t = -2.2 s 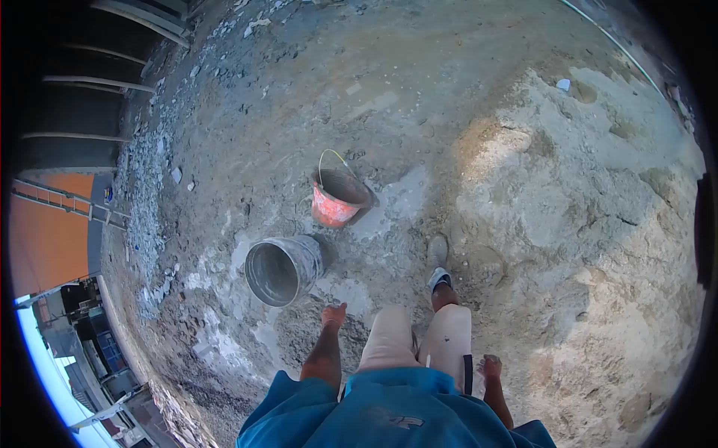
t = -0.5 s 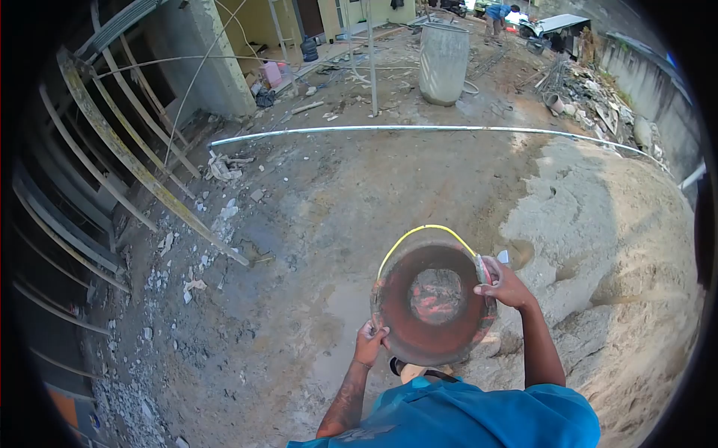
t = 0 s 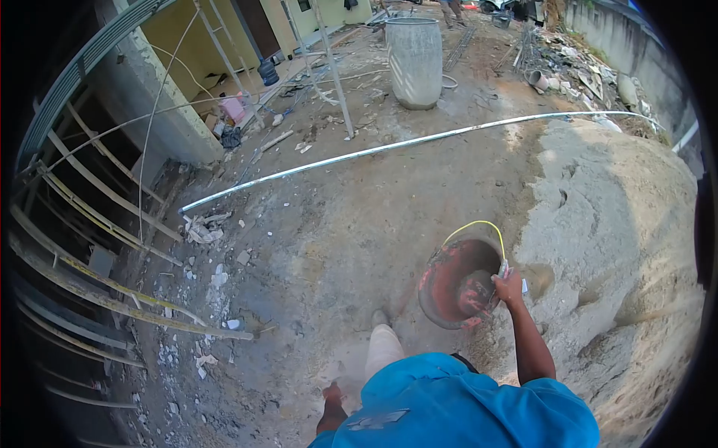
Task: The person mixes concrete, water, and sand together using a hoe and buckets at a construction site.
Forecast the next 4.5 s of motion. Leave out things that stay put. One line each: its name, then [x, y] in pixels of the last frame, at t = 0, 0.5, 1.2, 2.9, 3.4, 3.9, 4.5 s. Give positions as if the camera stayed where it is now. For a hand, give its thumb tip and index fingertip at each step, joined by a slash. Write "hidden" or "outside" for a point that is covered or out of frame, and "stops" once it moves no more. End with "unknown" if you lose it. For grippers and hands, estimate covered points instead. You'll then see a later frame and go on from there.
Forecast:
red bucket with yellow handle: [462, 284] [489, 321] [483, 116] hidden hidden [395, 14] [371, 68]
left hand: [336, 385]/[332, 383] [324, 228]/[320, 236] [372, 159]/[368, 168] unknown
right hand: [494, 280]/[506, 278] [493, 324]/[505, 334] [497, 128]/[501, 135] unknown

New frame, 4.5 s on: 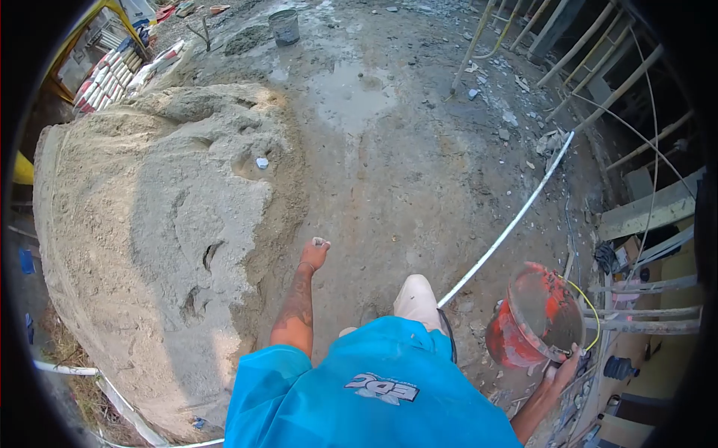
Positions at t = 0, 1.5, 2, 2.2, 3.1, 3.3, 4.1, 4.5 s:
red bucket with yellow handle: [535, 320] [369, 29] [350, 2] outside outside outside outside outside
left hand: [326, 245]/[322, 246] [251, 29]/[250, 32] [252, 69]/[253, 77] [263, 28]/[263, 33] [301, 18]/[305, 20] [294, 18]/[298, 20] outside outside
right hand: [577, 346]/[574, 339] [383, 17]/[383, 20] outside outside outside outside outside outside

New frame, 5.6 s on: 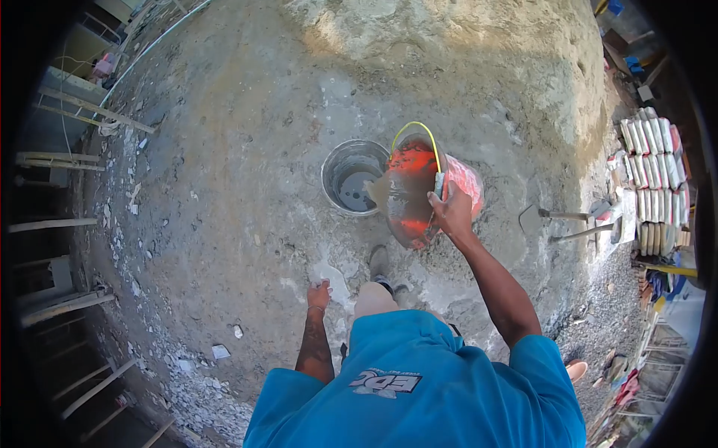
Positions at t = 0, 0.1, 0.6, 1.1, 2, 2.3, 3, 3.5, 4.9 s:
red bucket with yellow handle: [432, 190] [425, 179] [399, 169] [417, 234] [391, 261] stops
hoe with thick wooden handle: [562, 215] [562, 215] [562, 215] [562, 215] [542, 249] [530, 248] [496, 254] [510, 226] [483, 235]
left hand: [327, 280]/[326, 282] [325, 285]/[324, 287] [341, 164]/[347, 157] [425, 250]/[423, 252] [410, 272]/[397, 270] [528, 296]/[511, 290] [506, 306]/[500, 305] [502, 282]/[497, 276] [504, 294]/[499, 290]
right hand: [434, 195]/[447, 196] [418, 190]/[430, 187] [396, 215]/[405, 204] [518, 233]/[524, 221] [541, 262]/[543, 262] [525, 248]/[525, 250] [494, 239]/[499, 238] [509, 209]/[512, 208] [479, 223]/[484, 218]

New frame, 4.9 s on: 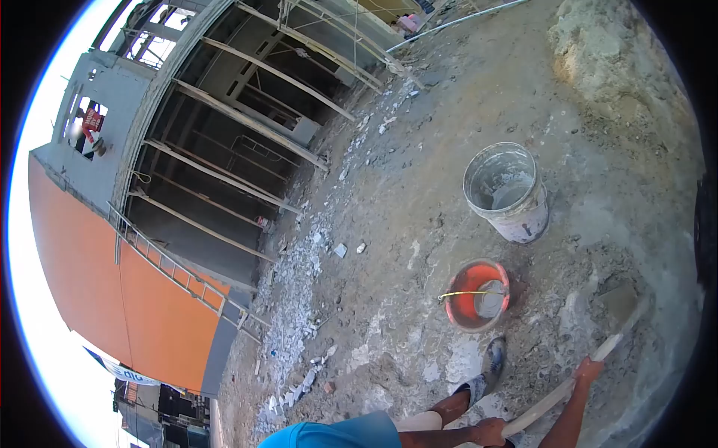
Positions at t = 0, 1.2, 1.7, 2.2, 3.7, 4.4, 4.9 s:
hoe with thick wooden handle: [578, 377] outside outside outside [521, 420] [544, 354] [594, 295]
left hand: [499, 443]/[504, 436] outside/[384, 446] unknown
right hand: [588, 356]/[598, 359] outside unknown

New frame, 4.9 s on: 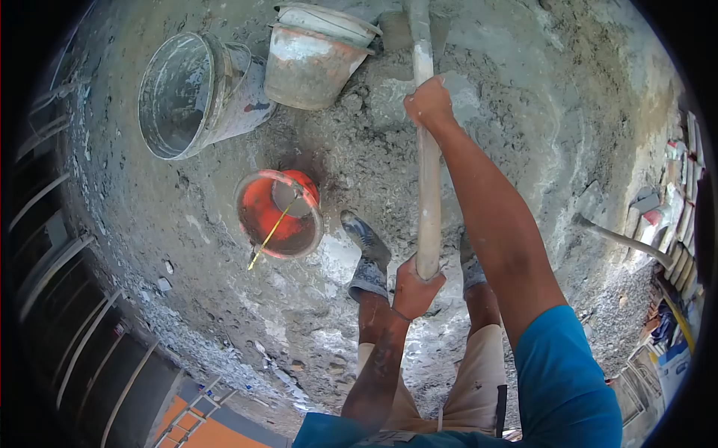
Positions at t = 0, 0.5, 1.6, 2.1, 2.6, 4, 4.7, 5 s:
hoe with thick wooden handle: [427, 129] [494, 200] [403, 240] [408, 198] [543, 157] [444, 239] [428, 238] [418, 241]
grey cement-coated bucket: [329, 24] [329, 24] [329, 24] [329, 24] [329, 24] [329, 24] [329, 24] [314, 30]
cement-coated bucket with orange patches: [311, 68] [311, 68] [311, 68] [311, 68] [311, 68] [311, 68] [311, 68] [296, 72]
left hand: [444, 268]/[436, 258] [459, 352]/[452, 338] [380, 380]/[370, 367] [393, 345]/[384, 337] [503, 239]/[492, 222] [385, 340]/[384, 329] [443, 373]/[432, 358] [422, 348]/[421, 324]
right hand: [411, 96]/[436, 88] [484, 197]/[499, 190] [393, 229]/[404, 227] [399, 170]/[420, 171] [548, 121]/[546, 127] [451, 205]/[462, 209] [420, 203]/[434, 195] [336, 56]/[359, 17]

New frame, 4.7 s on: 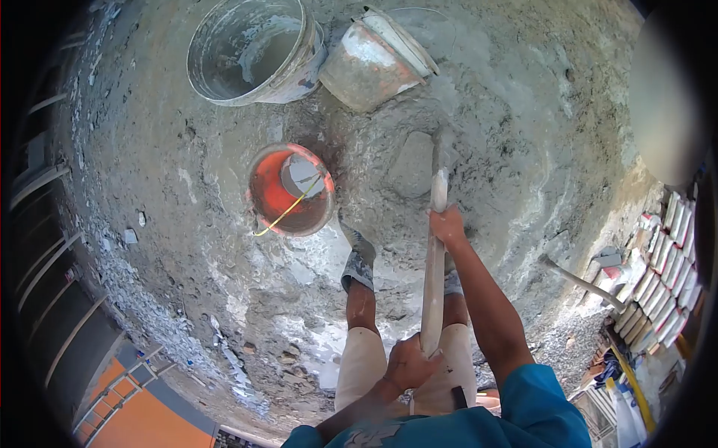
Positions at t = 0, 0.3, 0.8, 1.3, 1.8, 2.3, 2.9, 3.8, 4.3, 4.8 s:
red bucket with yellow handle: [291, 188] [291, 188] [281, 219] [268, 269] [274, 277] stops
grey cement-coated bucket: [396, 46] [397, 37] [365, 74] [282, 170] [292, 221] [270, 233] [264, 231] [204, 163] [227, 163] [227, 163]
cement-coated bucket with orange patches: [362, 72] [365, 66] [336, 111] [282, 215] [301, 250] [329, 239] [334, 238] [289, 209] [281, 216] [283, 215]
left hand: [439, 355]/[428, 343] [430, 328]/[424, 311] [248, 272]/[252, 272] [251, 283]/[255, 287] [278, 280]/[265, 282] [300, 288]/[313, 279] [294, 255]/[295, 250] [303, 244]/[314, 244] [302, 254]/[317, 254] [411, 355]/[404, 339]
right hand: [431, 212]/[442, 208] [406, 69]/[436, 45] [348, 121]/[370, 99] [303, 221]/[288, 210] [322, 264]/[318, 253] [257, 239]/[264, 256] [235, 217]/[237, 241] [161, 178]/[172, 176] [264, 162]/[275, 134] [411, 230]/[418, 228]

